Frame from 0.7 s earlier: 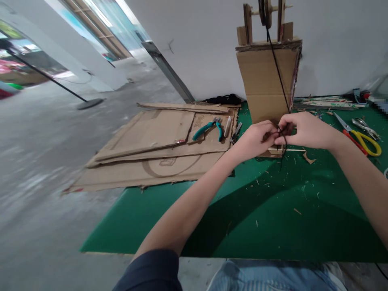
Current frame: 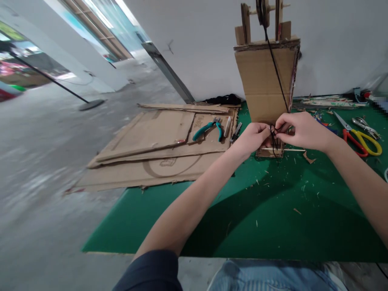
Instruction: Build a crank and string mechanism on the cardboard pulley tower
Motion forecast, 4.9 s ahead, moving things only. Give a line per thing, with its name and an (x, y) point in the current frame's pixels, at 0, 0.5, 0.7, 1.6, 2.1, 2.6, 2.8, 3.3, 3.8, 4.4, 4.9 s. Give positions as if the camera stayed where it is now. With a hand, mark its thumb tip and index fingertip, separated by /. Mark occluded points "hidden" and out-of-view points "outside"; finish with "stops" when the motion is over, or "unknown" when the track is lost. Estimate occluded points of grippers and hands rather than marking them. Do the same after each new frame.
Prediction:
black string: (286, 103) (279, 105) (281, 105) (283, 104) (287, 101) (288, 101) (288, 101) (287, 103) (284, 102) (273, 103) (273, 104)
left hand: (273, 129)/(271, 139) (274, 124)/(268, 134) (273, 126)/(267, 136) (275, 125)/(274, 136) (281, 132)/(277, 128) (279, 130)/(276, 131) (279, 131)/(276, 131) (282, 135)/(278, 135) (279, 128)/(275, 131) stops
right hand: (279, 135)/(274, 133) (277, 132)/(275, 135) (278, 131)/(274, 133) (286, 130)/(281, 131) (283, 131)/(282, 130) (283, 130)/(282, 129) (284, 130)/(282, 130) (285, 133)/(287, 138) (281, 132)/(278, 131) (282, 128)/(286, 130) (283, 124)/(288, 120)

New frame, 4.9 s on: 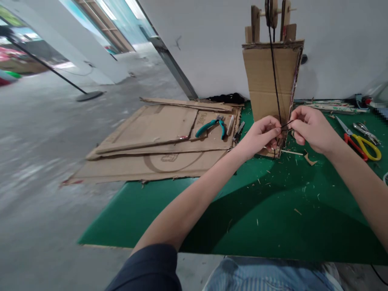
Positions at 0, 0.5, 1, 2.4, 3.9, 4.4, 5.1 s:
left hand: (282, 130)/(279, 130) (283, 132)/(277, 131) (284, 133)/(276, 132) (279, 131)/(274, 132) (278, 142)/(273, 143) (276, 141)/(276, 144) (275, 127)/(265, 137)
right hand: (287, 125)/(292, 121) (288, 130)/(280, 126) (286, 121)/(281, 118) (291, 136)/(289, 138) (277, 142)/(285, 149) (279, 136)/(281, 144) (281, 127)/(283, 135)

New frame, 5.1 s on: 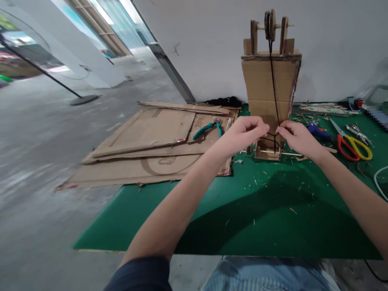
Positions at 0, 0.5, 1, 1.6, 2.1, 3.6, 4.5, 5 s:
black string: (276, 109) (285, 113) (293, 115) (306, 114) (307, 115) (302, 118) (281, 128) (279, 123)
wooden crank axle: (276, 153) (276, 153) (276, 153) (276, 153) (276, 153) (276, 153) (261, 150) (269, 145)
left hand: (270, 129)/(261, 139) (253, 155)/(247, 163) (244, 162)/(236, 170) (245, 174)/(241, 182) (245, 178)/(240, 186) (248, 186)/(243, 190) (295, 212)/(285, 206) (285, 211)/(283, 211)
right hand: (276, 129)/(279, 136) (287, 126)/(286, 131) (295, 128)/(297, 134) (307, 112)/(308, 119) (307, 104)/(308, 112) (304, 104)/(306, 108) (263, 157)/(282, 161) (276, 147)/(284, 151)

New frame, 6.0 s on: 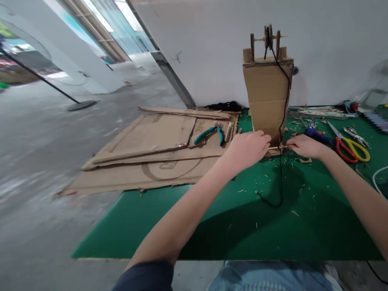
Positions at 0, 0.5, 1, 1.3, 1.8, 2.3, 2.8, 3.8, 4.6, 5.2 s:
left hand: (268, 149)/(265, 150) (277, 149)/(274, 149) (276, 149)/(275, 150) (274, 150)/(274, 150) (275, 147)/(276, 149) (273, 149)/(274, 147) (273, 146)/(273, 147) (275, 145)/(274, 147) (275, 143)/(275, 145) (272, 147)/(275, 147)

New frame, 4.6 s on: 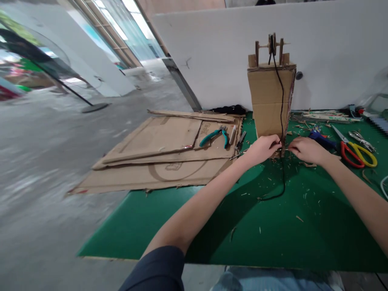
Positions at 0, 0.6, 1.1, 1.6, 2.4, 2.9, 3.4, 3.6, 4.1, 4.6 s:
black string: (283, 129) (286, 131) (284, 130) (280, 131) (273, 130) (276, 132) (276, 132) (274, 132) (274, 133) (277, 132)
wooden crank axle: (284, 148) (284, 149) (284, 150) (284, 150) (283, 151) (282, 155) (277, 154) stops
left hand: (280, 145)/(279, 148) (276, 150)/(279, 150) (273, 150)/(274, 151) (277, 154)/(277, 153) (274, 148)/(275, 148) (273, 156)/(277, 156) (273, 156)/(274, 156) (269, 155)/(270, 155) (264, 154)/(265, 155) (263, 151)/(270, 152)
right hand: (290, 149)/(289, 151) (290, 148)/(289, 152) (291, 153)/(291, 149) (295, 151)/(294, 155) (288, 175)/(292, 180) (292, 164)/(300, 168) (285, 156)/(287, 156) (286, 155)/(287, 155) (286, 155)/(290, 156) (288, 153)/(290, 153)

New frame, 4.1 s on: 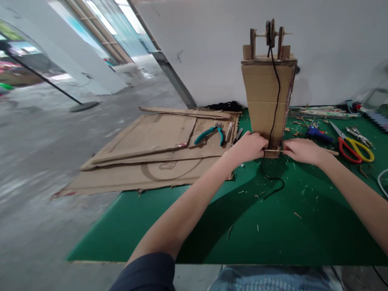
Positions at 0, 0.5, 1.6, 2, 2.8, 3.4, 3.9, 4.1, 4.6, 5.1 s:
left hand: (261, 151)/(263, 152) (260, 148)/(268, 148) (266, 151)/(269, 148) (267, 150)/(269, 145) (267, 149)/(269, 149) (271, 151)/(268, 150) (271, 152)/(268, 148) (273, 153)/(268, 148) (270, 150)/(269, 148) (269, 151)/(268, 148)
right hand: (284, 152)/(288, 153) (286, 150)/(288, 149) (277, 148)/(277, 148) (275, 150)/(274, 150) (275, 152)/(273, 155) (275, 152)/(273, 154) (274, 152)/(274, 156) stops

